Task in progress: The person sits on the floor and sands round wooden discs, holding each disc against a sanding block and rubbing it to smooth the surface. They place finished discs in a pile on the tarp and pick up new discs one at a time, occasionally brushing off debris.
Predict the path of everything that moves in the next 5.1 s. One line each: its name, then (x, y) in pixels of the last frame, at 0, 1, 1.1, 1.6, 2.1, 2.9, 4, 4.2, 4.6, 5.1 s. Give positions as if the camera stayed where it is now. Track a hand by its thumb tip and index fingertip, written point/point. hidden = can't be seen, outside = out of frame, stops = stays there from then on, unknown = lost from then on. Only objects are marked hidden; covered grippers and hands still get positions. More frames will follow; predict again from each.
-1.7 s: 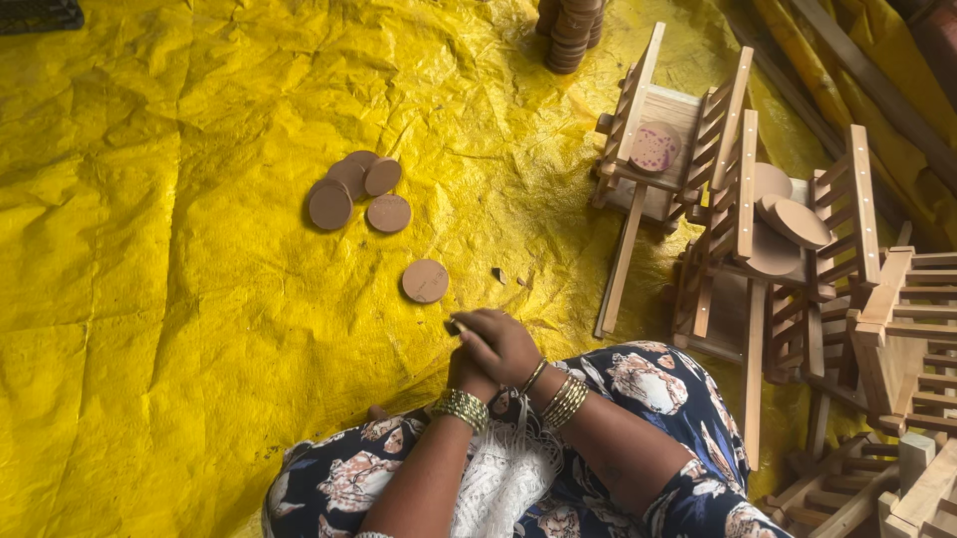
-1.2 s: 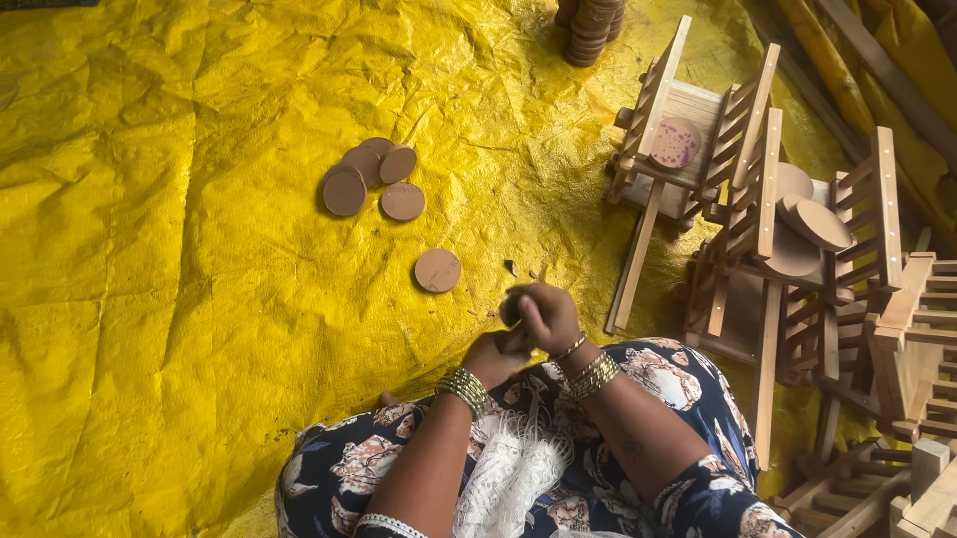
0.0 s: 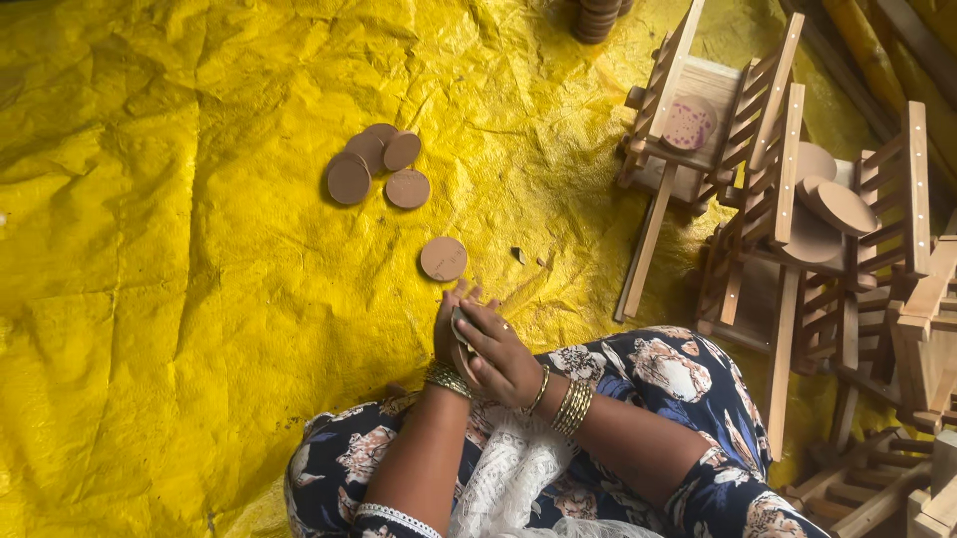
round wooden disc: (462, 347) (473, 314) (474, 314) (465, 308) (482, 311) (497, 310) (485, 323) (486, 315) (445, 311) (471, 319)
dark grey sandpaper piece: (459, 324) (481, 293) (482, 292) hidden hidden hidden (471, 277) (501, 267) (456, 337) (485, 278)
left hand: (441, 292)/(467, 277) (454, 294)/(489, 284) (453, 293)/(485, 283) (438, 294)/(469, 283) (463, 297)/(486, 294) (475, 291)/(494, 287) (463, 295)/(488, 291) (453, 292)/(479, 275) (411, 284)/(430, 271) (442, 292)/(465, 279)
right hand: (476, 359)/(461, 319) (487, 322)/(479, 291) (485, 330)/(474, 297) (486, 323)/(476, 290) (495, 307)/(486, 280) (492, 352)/(485, 284) (505, 323)/(476, 283) (517, 315)/(482, 274) (498, 366)/(455, 350) (507, 325)/(474, 288)

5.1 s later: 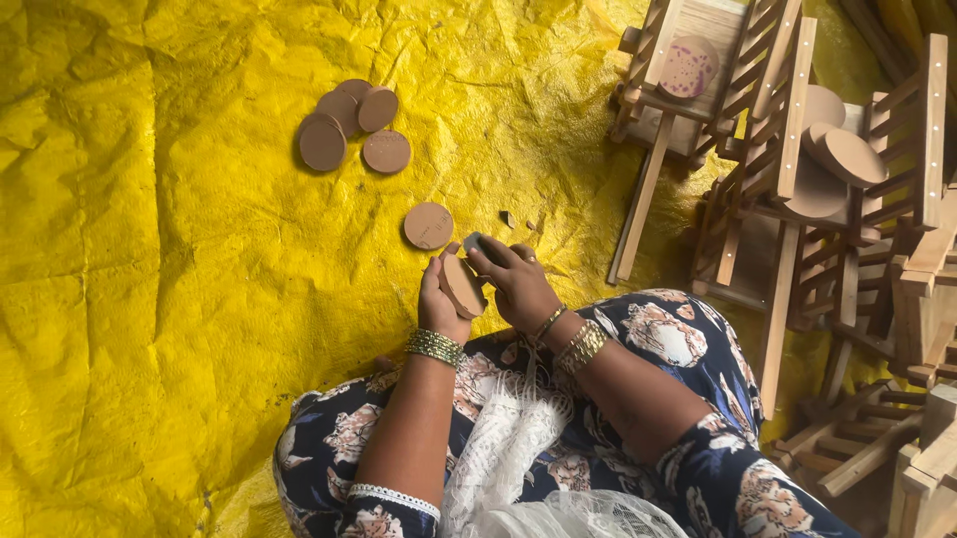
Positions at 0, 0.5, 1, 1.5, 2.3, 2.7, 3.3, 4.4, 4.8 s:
round wooden disc: (462, 285) (465, 305) (466, 307) (453, 292) (449, 278) (450, 265) (480, 283) (514, 284) (494, 279)
dark grey sandpaper piece: (474, 244) (456, 269) (458, 268) (453, 278) (447, 276) (448, 278) (470, 233) (501, 239) hidden
left hand: (431, 260)/(454, 244) (447, 257)/(470, 250) (449, 265)/(475, 261) (440, 258)/(470, 255) (419, 258)/(446, 252) (411, 256)/(442, 245) (453, 259)/(472, 253) (525, 294)/(524, 267) (494, 280)/(492, 276)
right hand: (498, 291)/(462, 255) (481, 310)/(444, 280) (485, 304)/(450, 270) (480, 318)/(447, 285) (478, 332)/(445, 291) (489, 316)/(452, 280) (494, 275)/(477, 235) (504, 248)/(490, 232) (490, 261)/(479, 260)

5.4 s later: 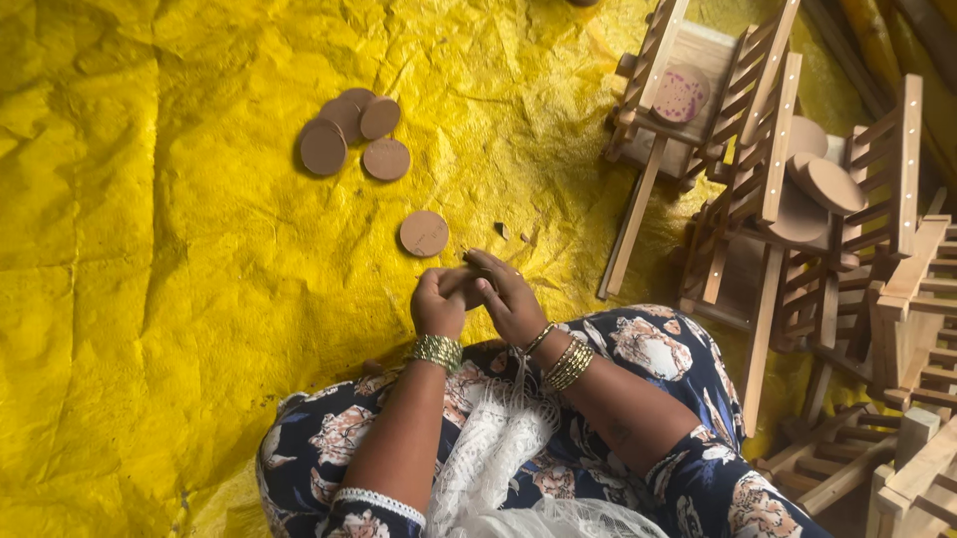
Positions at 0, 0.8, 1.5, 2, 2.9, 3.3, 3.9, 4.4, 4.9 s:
round wooden disc: (458, 279) (470, 294) (481, 308) (518, 338) (474, 279) (480, 289) (477, 287) (469, 279) (470, 280)
dark grey sandpaper piece: hidden (471, 287) (478, 276) (490, 289) (527, 286) (526, 293) (519, 295) (537, 300) (516, 293)
left hand: (474, 284)/(462, 277) (485, 326)/(476, 317) (478, 305)/(476, 299) (492, 329)/(506, 326) (461, 289)/(471, 278) (472, 295)/(477, 289) (463, 298)/(469, 295) (454, 287)/(461, 283) (458, 289)/(464, 282)
right hand: (486, 269)/(479, 243) (481, 274)/(476, 269) (483, 272)/(479, 256) (486, 304)/(484, 299) (510, 278)/(507, 277) (509, 292)/(510, 289) (503, 302)/(503, 297) (514, 279)/(514, 272) (498, 297)/(496, 289)

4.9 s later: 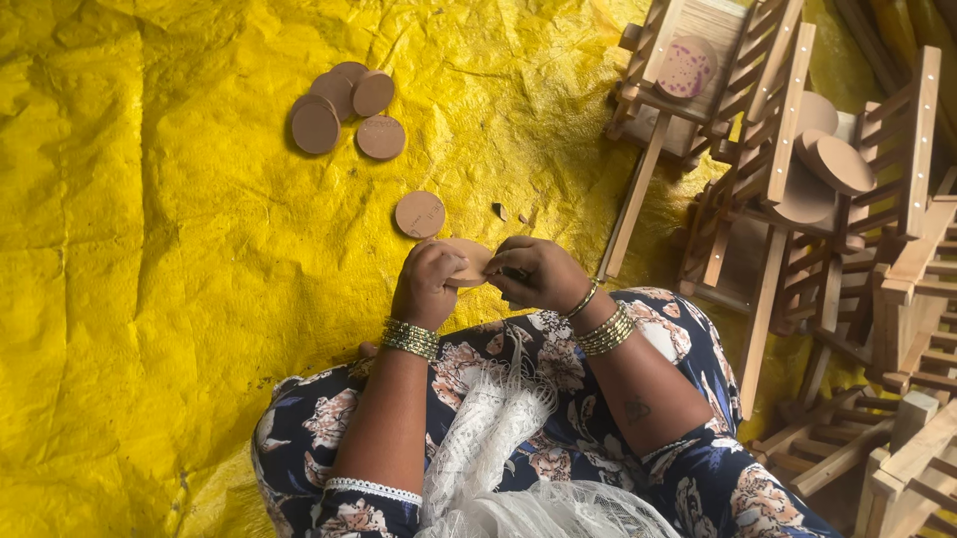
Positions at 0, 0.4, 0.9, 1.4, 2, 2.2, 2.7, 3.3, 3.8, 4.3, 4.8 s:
round wooden disc: (467, 263) (467, 265) (466, 281) (469, 272) (433, 252) (464, 247) (839, 158) stops
round wooden disc: (420, 214) (420, 214) (420, 214) (420, 214) (420, 214) (420, 214) (420, 214) (420, 214) (415, 214) (439, 218) (477, 265)
dark grey sandpaper piece: (514, 275) (498, 279) (499, 281) (506, 295) (436, 296) (463, 284) (680, 203) hidden hidden (491, 261) (485, 240)
left hand: (455, 271)/(461, 264) (453, 270)/(459, 263) (468, 273)/(467, 271) (459, 273)/(454, 269) (397, 255)/(394, 246) (411, 261)/(414, 258) (427, 267)/(438, 271) (440, 258)/(409, 246) (428, 223)/(414, 210) (455, 218)/(444, 217) (461, 248)/(487, 233)
right hand: (496, 279)/(494, 271) (484, 282)/(488, 272) (479, 289)/(478, 279) (493, 271)/(490, 267) (438, 261)/(439, 260) (460, 244)/(463, 255) (718, 171)/(747, 156) (465, 296)/(458, 271) (441, 234)/(453, 178) (467, 242)/(468, 204) (499, 265)/(500, 218)

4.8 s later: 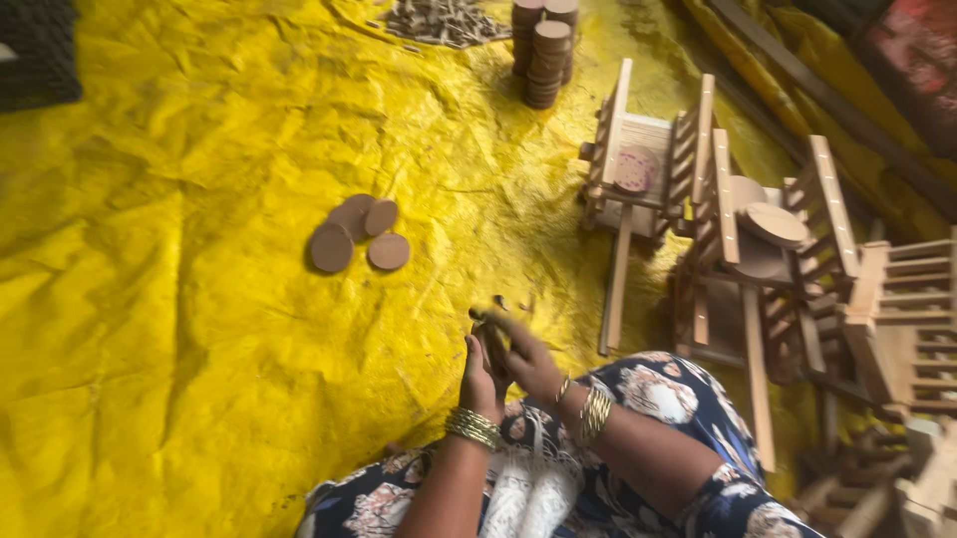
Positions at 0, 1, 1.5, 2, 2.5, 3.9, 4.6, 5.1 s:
round wooden disc: (487, 353) (471, 367) (429, 355) (462, 358) (463, 364) (425, 360) (496, 358) (503, 355)
dark grey sandpaper piece: (490, 329) (462, 332) (439, 362) (470, 347) hidden (438, 362) (488, 339) (493, 332)
left hand: (467, 341)/(489, 324) (443, 345)/(468, 336) (404, 340)/(417, 329) (441, 335)/(447, 322) (443, 335)/(459, 336) (399, 349)/(406, 338) (514, 374)/(499, 377) (510, 376)/(498, 370)
right hand: (507, 351)/(502, 307) (474, 377)/(446, 343) (487, 410)/(439, 370) (498, 388)/(457, 343) (493, 410)/(457, 353) (483, 412)/(433, 369) (497, 328)/(485, 330) (490, 322)/(480, 347)

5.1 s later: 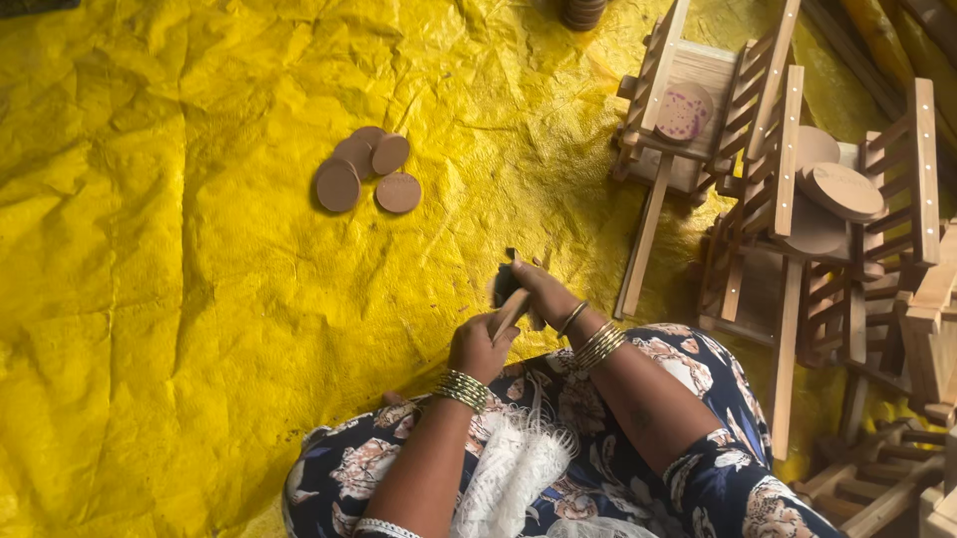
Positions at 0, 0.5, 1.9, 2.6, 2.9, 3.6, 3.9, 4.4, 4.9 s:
round wooden disc: (510, 312) (501, 323) (492, 320) (511, 313) (512, 308) (513, 298) (514, 294) (455, 300) (459, 309)
dark grey sandpaper piece: (505, 284) (504, 299) (493, 311) (503, 287) (475, 311) (510, 302) (524, 298) (498, 287) (470, 275)
left hand: (519, 330)/(507, 322) (513, 334)/(501, 331) (499, 320)/(495, 314) (512, 315)/(503, 299) (514, 329)/(506, 325) (506, 326)/(480, 297) (484, 289)/(472, 283) (431, 285)/(441, 265) (416, 299)/(454, 284)
right hand: (503, 274)/(490, 298) (512, 282)/(506, 281) (498, 289)/(489, 287) (508, 285)/(490, 289) (494, 311)/(481, 294) (541, 349)/(551, 301) (491, 335)/(507, 273) (496, 346)/(470, 297) (492, 317)/(468, 269)

